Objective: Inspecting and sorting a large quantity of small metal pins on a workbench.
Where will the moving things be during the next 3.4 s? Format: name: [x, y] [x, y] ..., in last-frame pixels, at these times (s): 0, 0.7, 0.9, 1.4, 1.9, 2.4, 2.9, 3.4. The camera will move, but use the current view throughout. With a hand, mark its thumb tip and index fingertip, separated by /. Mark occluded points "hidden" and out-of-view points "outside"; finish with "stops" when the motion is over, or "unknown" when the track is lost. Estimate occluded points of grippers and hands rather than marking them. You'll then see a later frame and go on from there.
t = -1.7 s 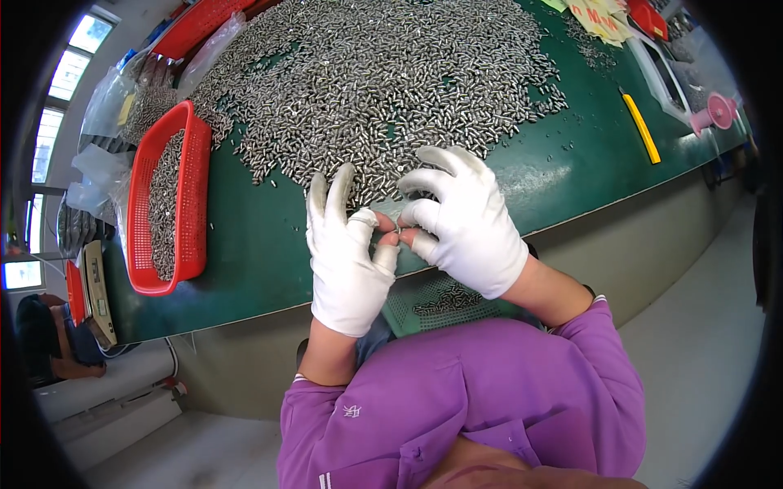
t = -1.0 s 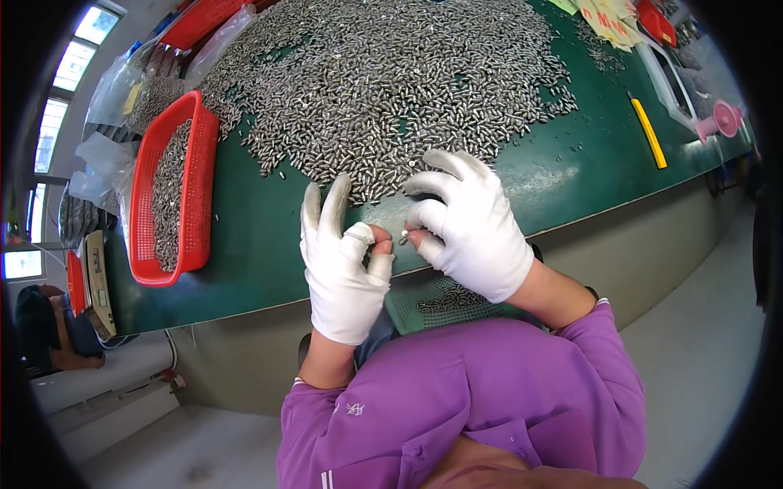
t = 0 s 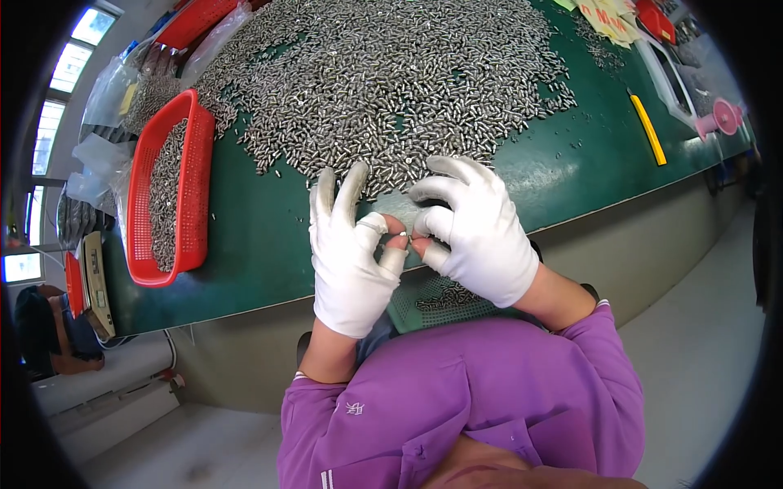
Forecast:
right hand: [422, 239]/[429, 226] [417, 244]/[422, 230] [418, 244]/[422, 227] [433, 270]/[438, 254] [427, 246]/[426, 237] [433, 248]/[433, 241] [439, 250]/[440, 245] [569, 147]/[588, 137]

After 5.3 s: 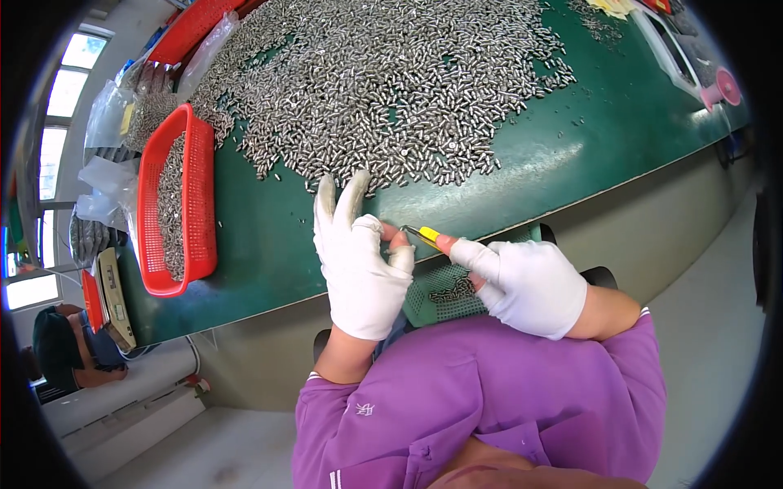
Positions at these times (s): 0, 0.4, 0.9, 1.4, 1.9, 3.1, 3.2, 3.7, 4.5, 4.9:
yellow utility knife: [471, 254] [472, 250] [628, 86] [631, 77] stops
few small metal pins: hidden hidden hidden [444, 181] [441, 203] [440, 214] [439, 214] [440, 214] [437, 222] [441, 225]
left hand: [391, 237]/[382, 235] [391, 237]/[382, 234] [428, 263]/[420, 253] [428, 192]/[425, 178] [429, 207]/[423, 196] [429, 222]/[421, 208] [429, 221]/[421, 207] [424, 220]/[417, 209] [426, 225]/[417, 219] [420, 228]/[417, 219]
right hand: [478, 280]/[442, 237] [482, 268]/[447, 225] [625, 97]/[631, 66] [463, 191]/[473, 185] [454, 210]/[457, 197] [455, 210]/[452, 203] [456, 211]/[453, 204] [457, 214]/[456, 207] [450, 226]/[454, 216] [454, 227]/[455, 214]

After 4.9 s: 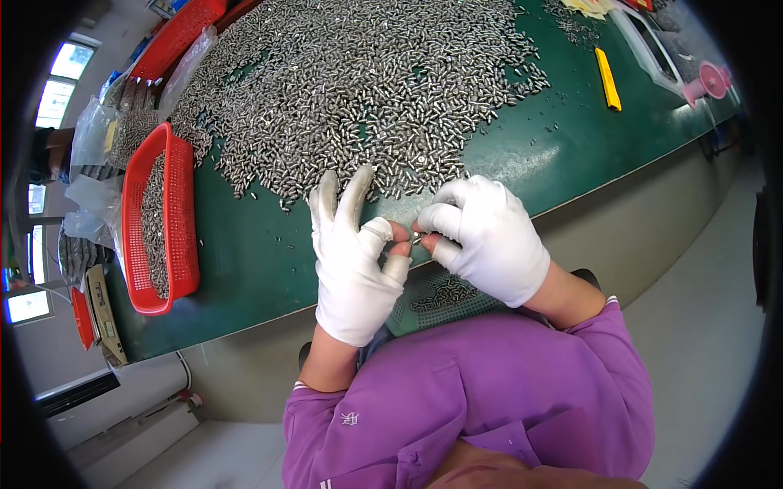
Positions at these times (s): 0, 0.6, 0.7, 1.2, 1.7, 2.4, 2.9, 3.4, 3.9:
few small metal pins: hidden hidden hidden hidden hidden hidden [406, 203] [401, 224] [401, 230]
left hand: [395, 242]/[390, 234] [407, 245]/[395, 238] [405, 245]/[393, 239] [392, 245]/[382, 243] [395, 246]/[384, 238] [388, 215]/[387, 198] [392, 206]/[387, 194] [388, 228]/[381, 217] [385, 235]/[377, 227]
right hand: [427, 240]/[428, 228] [425, 240]/[425, 227] [425, 240]/[425, 227] [419, 242]/[423, 230] [414, 244]/[418, 230] [418, 200]/[425, 194] [422, 211]/[422, 205] [419, 227]/[418, 221] [419, 233]/[423, 224]

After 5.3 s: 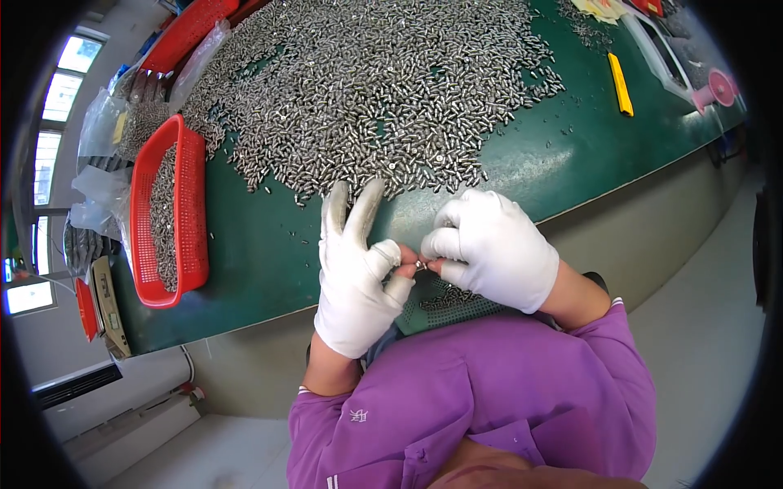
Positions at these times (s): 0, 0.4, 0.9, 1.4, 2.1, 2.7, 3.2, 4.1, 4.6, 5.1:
few small metal pins: hidden hidden [423, 224] [414, 244] [401, 249] [398, 252] [399, 251] [408, 253] hidden hidden
left hand: [402, 263]/[397, 255] [386, 212]/[378, 198] [405, 245]/[401, 239] [401, 247]/[392, 240] [392, 252]/[382, 244] [388, 255]/[380, 246] [389, 255]/[381, 246] [395, 257]/[386, 250] [388, 229]/[380, 212] [401, 215]/[396, 206]
right hand: [432, 262]/[435, 253] [419, 195]/[417, 186] [433, 226]/[437, 218] [426, 248]/[430, 235] [410, 255]/[416, 241] [407, 259]/[411, 240] [413, 252]/[417, 239] [425, 251]/[424, 242] [461, 193]/[462, 183] [441, 213]/[440, 209]

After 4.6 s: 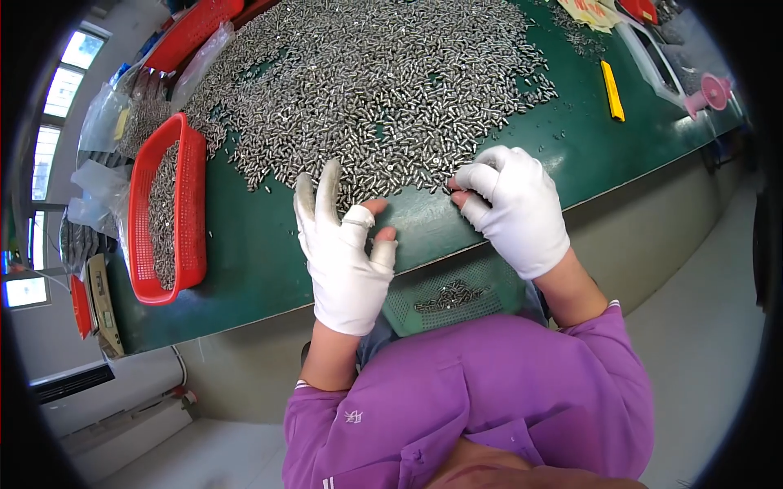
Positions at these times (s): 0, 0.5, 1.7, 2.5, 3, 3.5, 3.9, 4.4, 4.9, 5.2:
few small metal pins: hidden [418, 213] [404, 233] [406, 246] [404, 240] stops
left hand: [387, 229]/[379, 212] [399, 216]/[395, 206] [389, 237]/[384, 228] [390, 247]/[385, 237] [392, 244]/[382, 233] [390, 239]/[381, 230] [387, 246]/[377, 237] [383, 250]/[377, 236] [389, 249]/[382, 235] [390, 248]/[382, 236]
right hand: [458, 195]/[459, 185] [438, 214]/[438, 210] [418, 234]/[424, 227] [426, 238]/[427, 231] [421, 237]/[419, 229] [411, 241]/[419, 230] [406, 243]/[413, 234] [409, 242]/[418, 235] [406, 241]/[416, 227] [410, 244]/[411, 227]

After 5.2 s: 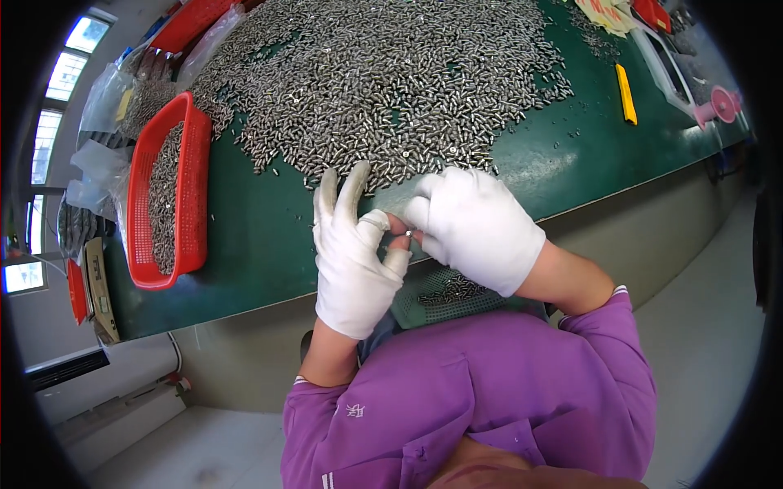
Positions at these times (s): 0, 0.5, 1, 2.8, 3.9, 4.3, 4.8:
few small metal pins: [409, 233] [410, 233] [424, 248] hidden hidden hidden hidden
left hand: [397, 239]/[391, 226] [397, 239]/[392, 225] [406, 253]/[400, 246] [379, 198]/[371, 190] [398, 218]/[390, 208] [399, 225]/[390, 215] [396, 235]/[388, 226]
right hand: [420, 235]/[421, 218] [424, 238]/[419, 222] [438, 248]/[439, 239] [454, 189]/[456, 178] [432, 214]/[434, 200] [429, 227]/[437, 210] [431, 230]/[441, 215]

